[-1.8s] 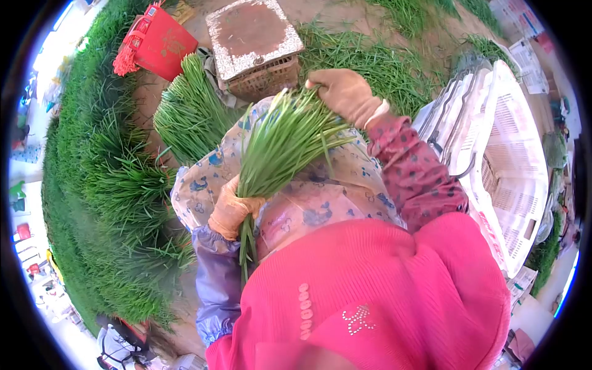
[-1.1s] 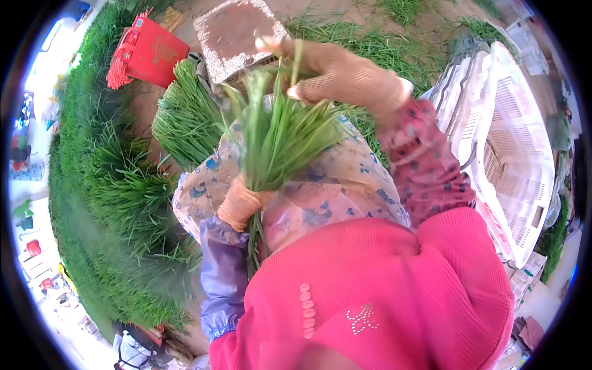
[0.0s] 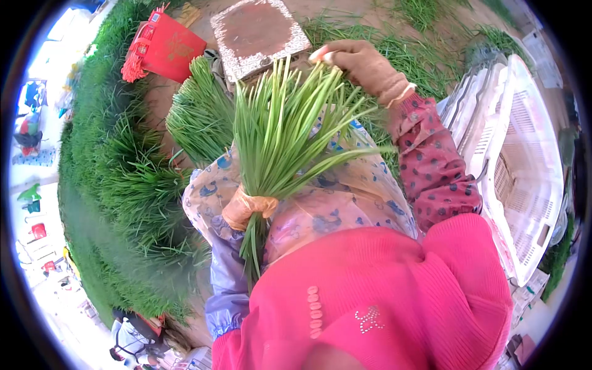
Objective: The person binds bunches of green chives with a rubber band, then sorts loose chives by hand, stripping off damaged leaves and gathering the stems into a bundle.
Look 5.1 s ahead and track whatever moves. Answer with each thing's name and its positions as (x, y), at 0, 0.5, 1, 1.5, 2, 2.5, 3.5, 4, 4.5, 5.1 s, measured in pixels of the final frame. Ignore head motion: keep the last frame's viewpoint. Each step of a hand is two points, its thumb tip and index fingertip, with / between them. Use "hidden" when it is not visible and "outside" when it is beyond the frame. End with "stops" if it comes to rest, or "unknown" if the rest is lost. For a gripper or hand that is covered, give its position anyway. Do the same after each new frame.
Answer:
bunch of green chives: (273, 155) (278, 153) (284, 157) (278, 157) (275, 163) (228, 115) (290, 173) (306, 163) (299, 165) (308, 165)
left hand: (270, 198)/(274, 176) (281, 191)/(281, 175) (279, 196)/(282, 177) (275, 202)/(275, 179) (275, 204)/(274, 186) (244, 158)/(237, 130) (251, 161)/(240, 127) (303, 165)/(298, 155) (301, 166)/(295, 152) (305, 171)/(297, 155)
right hand: (329, 58)/(317, 59) (303, 86)/(289, 48) (375, 17)/(365, 19) (340, 35)/(334, 37) (318, 97)/(307, 86) (332, 82)/(312, 99) (302, 82)/(284, 87) (347, 63)/(339, 67) (310, 123)/(311, 118) (360, 73)/(366, 60)

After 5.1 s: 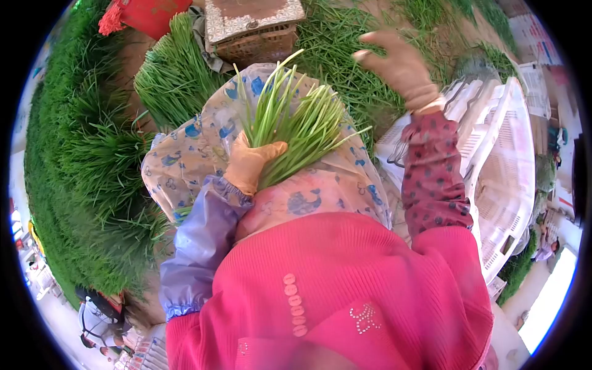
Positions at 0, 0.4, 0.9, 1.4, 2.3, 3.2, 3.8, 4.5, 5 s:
left hand: (283, 145)/(275, 126) (278, 146)/(274, 127) (269, 136)/(263, 120) (268, 135)/(262, 119) (266, 133)/(260, 119) (284, 154)/(268, 109) (265, 131)/(281, 113) (264, 133)/(279, 125) (285, 97)/(279, 70)
right hand: (362, 52)/(369, 41) (340, 51)/(335, 50) (355, 118)/(364, 100) (333, 133)/(328, 120) (325, 128)/(327, 134) (363, 123)/(369, 98) (312, 121)/(309, 73) (293, 100)/(279, 68) (288, 90)/(281, 81)

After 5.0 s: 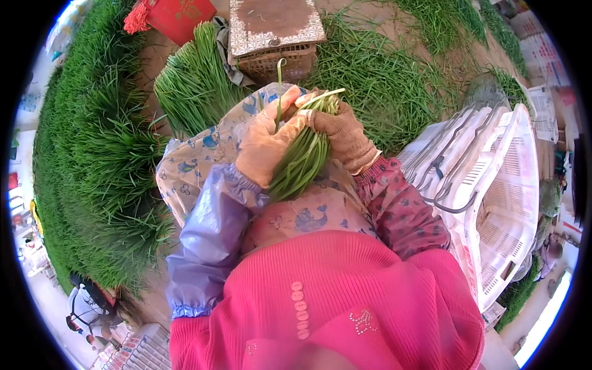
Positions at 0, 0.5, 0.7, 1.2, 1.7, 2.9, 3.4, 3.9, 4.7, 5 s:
bunch of green chives: (301, 155) (297, 155) (291, 160) (359, 51) outside (410, 8) (432, 27) (358, 65) (267, 110) (262, 118)
left hand: (303, 119)/(300, 93) (282, 114)/(285, 113) (280, 131)/(282, 132) (218, 104)/(202, 86) (228, 122)/(218, 99) (367, 99)/(377, 102) (371, 45)/outside (360, 33)/(367, 27) (223, 76)/(221, 56) (226, 79)/(231, 59)
right hand: (307, 112)/(300, 103) (304, 115)/(299, 106) (314, 113)/(307, 102) outside outside outside outside outside (346, 80)/(336, 53) (274, 117)/(265, 93)

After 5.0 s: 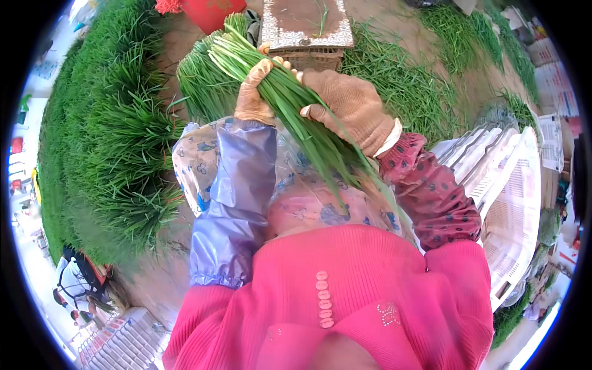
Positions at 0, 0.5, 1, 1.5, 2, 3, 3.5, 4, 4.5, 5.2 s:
bunch of green chives: (296, 106) (294, 110) (294, 108) (289, 116) (301, 108) (300, 109) (295, 110) (306, 115) (310, 111) (323, 105)
left hand: (266, 65)/(270, 48) (275, 75)/(276, 51) (285, 79)/(296, 69) (287, 100)/(302, 70) (301, 85)/(304, 68) (299, 87)/(305, 59) (288, 86)/(295, 64) (315, 117)/(331, 91) (321, 98)/(330, 77) (345, 105)/(342, 78)
right hand: (311, 105)/(304, 83) (323, 91)/(316, 88) (333, 72)/(316, 73) outside (420, 68)/(425, 60) (395, 80)/(402, 68) (418, 30)/(415, 25) (328, 65)/(319, 60) (364, 7)/outside (310, 47)/outside

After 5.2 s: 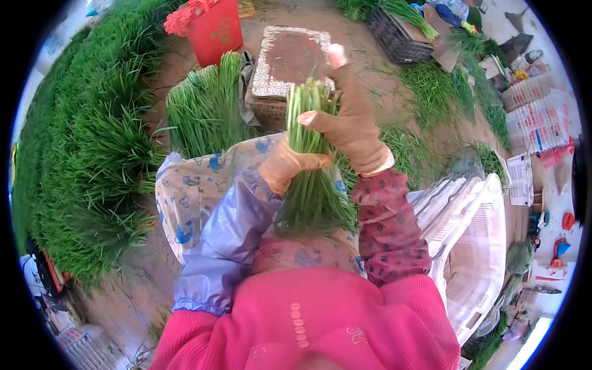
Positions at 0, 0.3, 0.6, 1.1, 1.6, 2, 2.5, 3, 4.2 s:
bunch of green chives: (310, 162) (306, 171) (301, 142) (336, 110) (397, 84) (318, 147) (284, 128) (289, 117) (315, 137)
left hand: (327, 163)/(327, 139) (309, 165)/(318, 148) (315, 119)/(324, 99) (333, 119)/(337, 101) (318, 167)/(334, 147) (309, 154)/(339, 144) (283, 139)/(310, 132) (295, 147)/(304, 146) (320, 176)/(328, 156)
right hand: (308, 112)/(334, 61) (289, 115)/(296, 92) (347, 71)/(302, 51) (362, 56)/(349, 43) (343, 115)/(342, 107) (300, 199)/(296, 202) (300, 242)/(286, 231) (317, 146)/(321, 137) (380, 95)/(383, 93)

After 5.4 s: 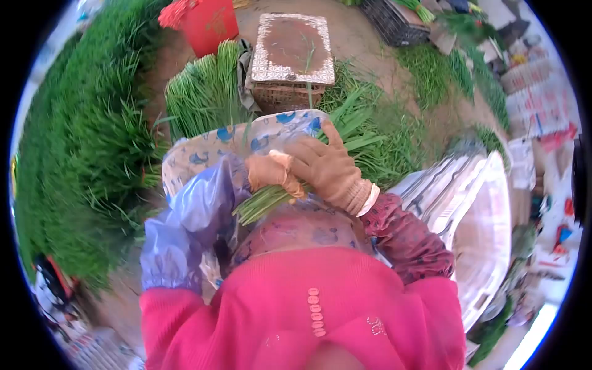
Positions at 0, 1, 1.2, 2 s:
bunch of green chives: (310, 166) (287, 134) (283, 147) (269, 116)
left hand: (302, 196)/(302, 191) (294, 111)/(284, 86) (261, 108)/(262, 86) (263, 96)/(267, 90)
right hand: (299, 178)/(279, 158) (293, 172)/(305, 126) (315, 116)/(317, 100) (352, 99)/(364, 96)

